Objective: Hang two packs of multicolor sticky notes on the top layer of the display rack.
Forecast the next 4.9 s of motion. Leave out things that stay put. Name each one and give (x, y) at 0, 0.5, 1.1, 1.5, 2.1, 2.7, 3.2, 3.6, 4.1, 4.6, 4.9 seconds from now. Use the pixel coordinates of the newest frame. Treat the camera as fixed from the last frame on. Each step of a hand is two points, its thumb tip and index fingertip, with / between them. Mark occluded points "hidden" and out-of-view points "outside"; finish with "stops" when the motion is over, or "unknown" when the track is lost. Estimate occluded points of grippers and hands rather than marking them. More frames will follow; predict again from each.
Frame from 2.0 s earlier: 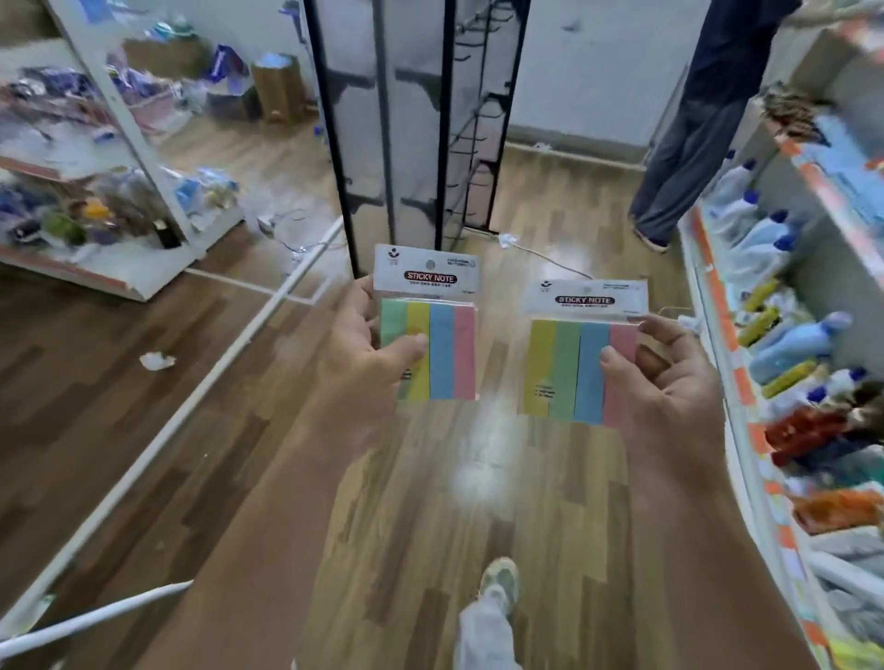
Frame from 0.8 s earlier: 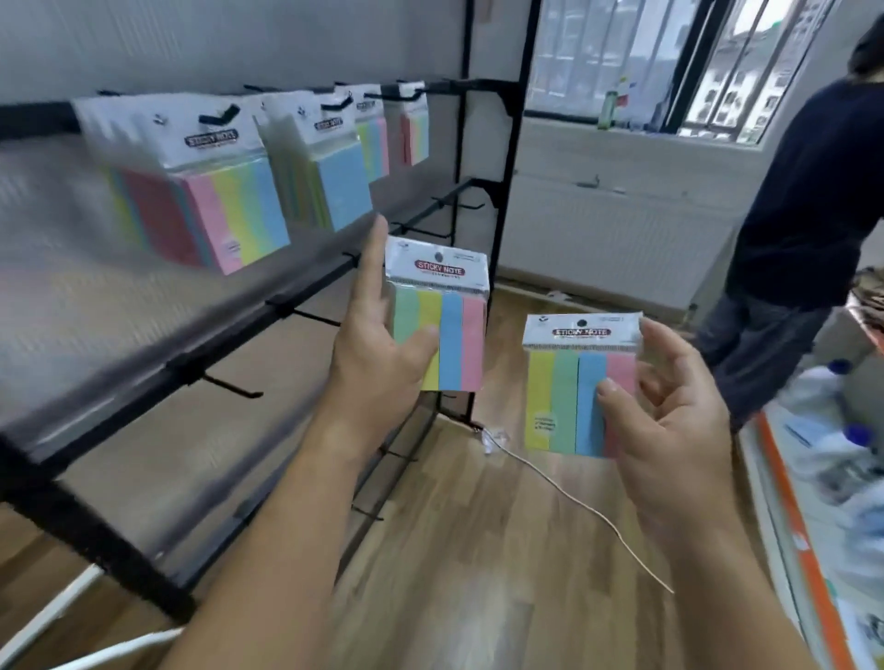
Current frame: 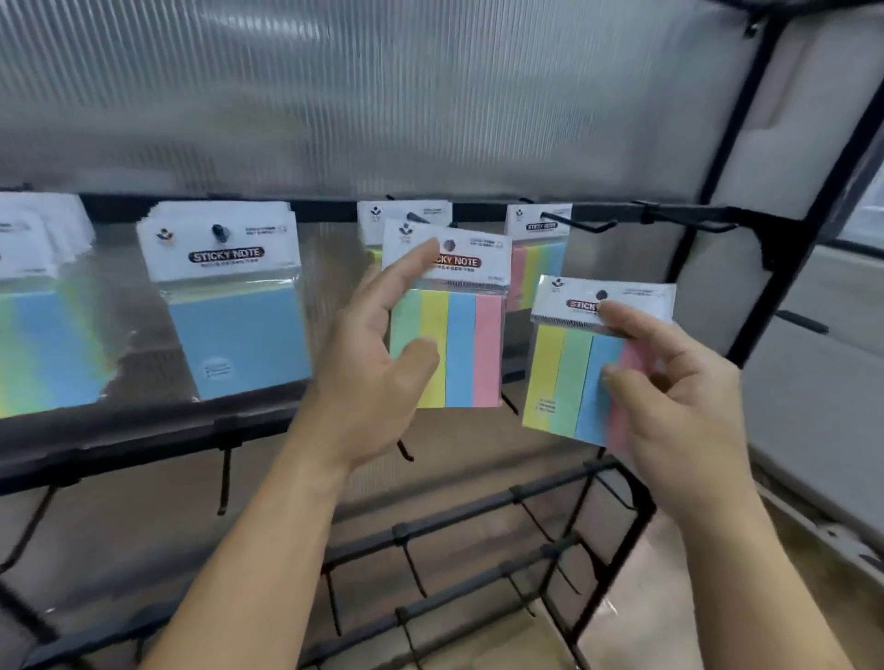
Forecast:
green-yellow-blue-pink sticky note pack: (446, 316) (454, 288) (438, 263) (431, 256) (412, 319) hidden hidden hidden hidden hidden hidden
yellow-green-blue-pink sticky note pack: (591, 362) (597, 273) (549, 262) (537, 253) hidden hidden hidden hidden hidden hidden hidden
left hand: (428, 342)/(448, 240) (429, 312)/(432, 221) (415, 287)/(401, 213) (415, 294)/(388, 233) (271, 614)/(171, 595) unknown
right hand: (604, 363)/(595, 305) (607, 273)/(616, 219) (561, 264)/(563, 210) (549, 264)/(559, 230) (347, 512)/(308, 484) outside unknown

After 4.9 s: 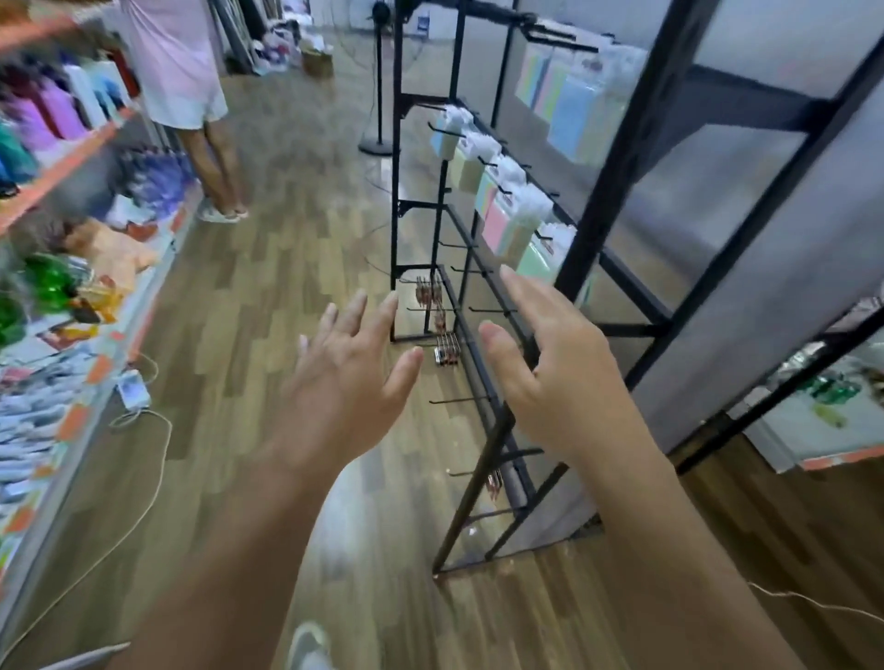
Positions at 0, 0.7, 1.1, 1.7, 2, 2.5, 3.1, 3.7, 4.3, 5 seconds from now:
pink-yellow-green-blue sticky note pack: (532, 66) (532, 66) (532, 66) (538, 61) (532, 60) (491, 55) (431, 19) (446, 169) (496, 462) hidden
pink-green-yellow-blue sticky note pack: (552, 80) (552, 80) (552, 80) (557, 70) (551, 73) (515, 65) (443, 61) (405, 212) (392, 597) hidden
left hand: (418, 347)/(390, 286) (426, 143)/(428, 117) (485, 92)/(491, 72) (517, 78)/(524, 74) (519, 72)/(518, 68) (493, 51)/(492, 41) (427, 14)/outside (441, 168)/(456, 155) (495, 459)/(517, 462) unknown
right hand: (486, 319)/(500, 262) (471, 143)/(499, 120) (523, 117)/(551, 96) (539, 100)/(544, 73) (540, 81)/(548, 70) (518, 59)/(513, 44) (445, 54)/(441, 37) (404, 221)/(409, 195) (383, 652)/(398, 627) unknown

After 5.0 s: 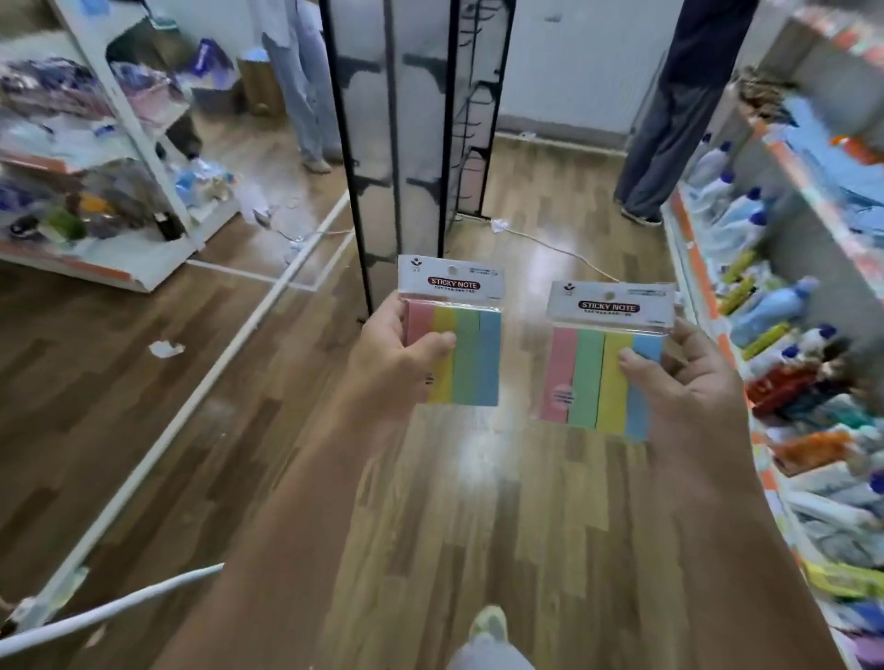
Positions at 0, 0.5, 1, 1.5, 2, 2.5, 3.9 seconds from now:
pink-yellow-green-blue sticky note pack: (452, 332) (530, 98) (536, 5) outside outside outside outside
pink-green-yellow-blue sticky note pack: (605, 362) (611, 106) (586, 22) outside outside outside outside
left hand: (446, 333)/(454, 300) (530, 99)/(533, 75) (537, 3)/outside outside outside outside outside
right hand: (621, 346)/(632, 309) (617, 110)/(621, 83) (595, 22)/(598, 9) outside outside outside outside

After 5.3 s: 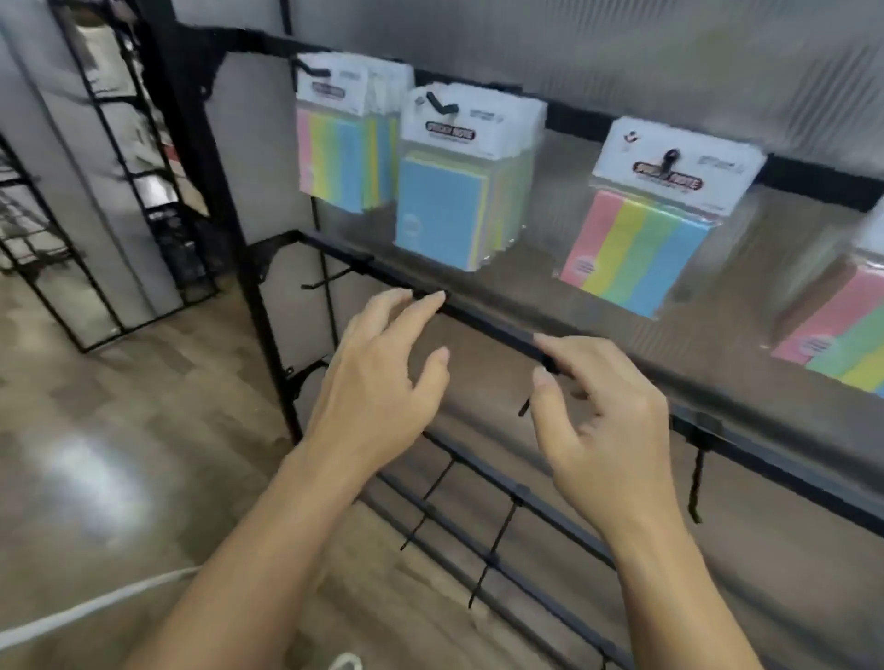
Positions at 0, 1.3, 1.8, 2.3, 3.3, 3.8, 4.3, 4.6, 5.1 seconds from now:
left hand: (445, 344)/(441, 287) outside outside outside outside outside outside outside outside
right hand: (539, 369)/(531, 340) outside outside outside outside outside outside outside outside

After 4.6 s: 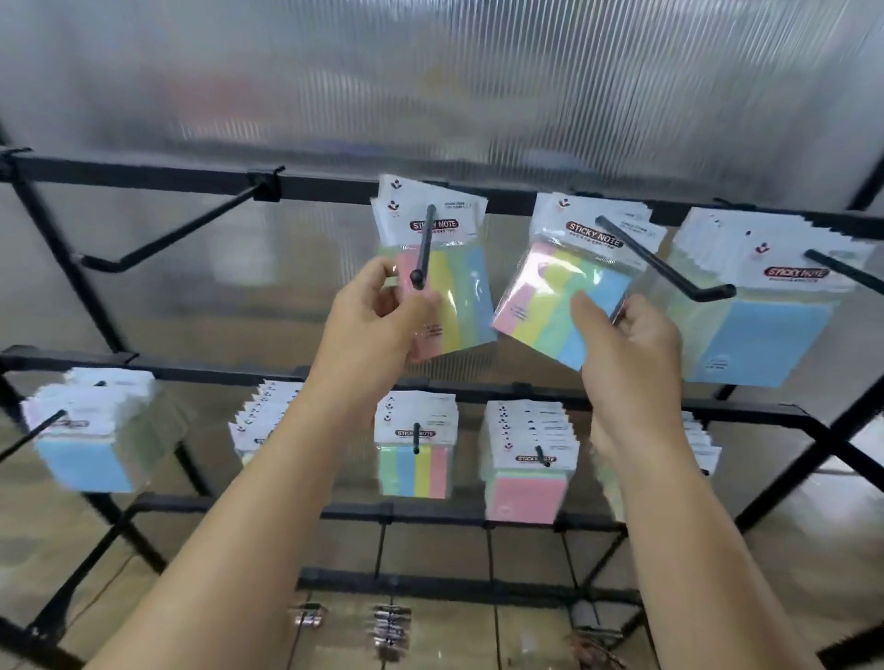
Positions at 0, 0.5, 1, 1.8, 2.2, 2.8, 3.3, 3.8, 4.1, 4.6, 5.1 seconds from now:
pink-yellow-green-blue sticky note pack: (438, 279) (422, 341) (395, 392) (882, 597) outside outside outside outside outside outside outside
pink-yellow-green-blue sticky note pack: (569, 287) (616, 342) (688, 503) outside outside outside outside outside outside outside outside
left hand: (435, 292)/(440, 279) (402, 321)/(420, 282) (364, 377)/(393, 316) (866, 580)/outside outside outside outside outside outside outside outside
right hand: (576, 296)/(568, 304) (624, 340)/(628, 321) (689, 514)/(713, 480) outside outside outside outside outside outside outside outside

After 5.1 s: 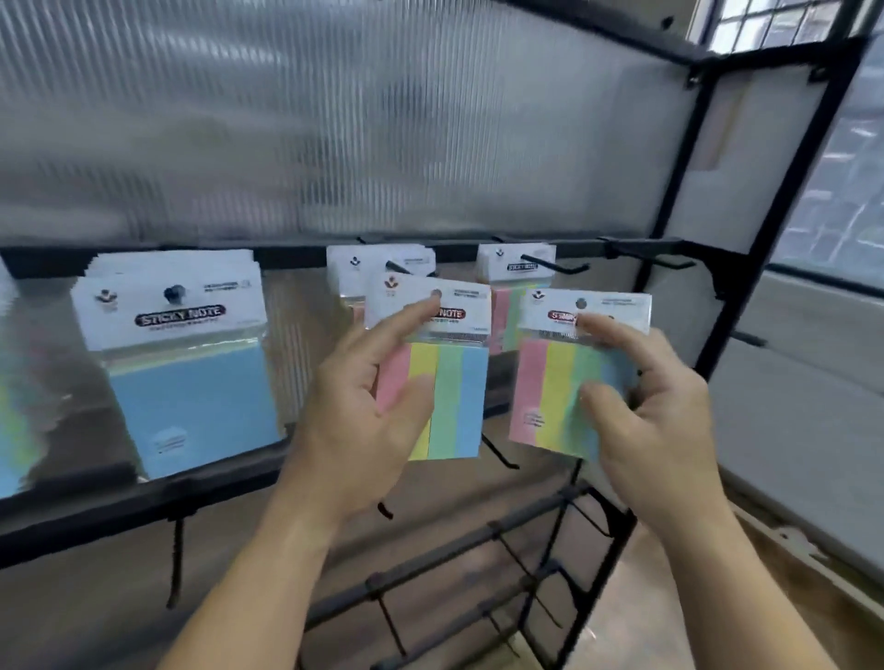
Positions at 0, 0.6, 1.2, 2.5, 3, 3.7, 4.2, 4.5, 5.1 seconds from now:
pink-yellow-green-blue sticky note pack: (431, 367) (446, 337) (418, 332) (420, 310) hidden hidden hidden hidden hidden
pink-yellow-green-blue sticky note pack: (575, 376) (589, 306) (588, 309) (520, 349) hidden hidden hidden hidden hidden
left hand: (426, 373)/(439, 290) (433, 339)/(434, 257) (408, 340)/(398, 256) (389, 573)/(310, 527) unknown
right hand: (592, 384)/(572, 314) (589, 317)/(593, 248) (592, 320)/(582, 247) (425, 486)/(384, 453) outside unknown

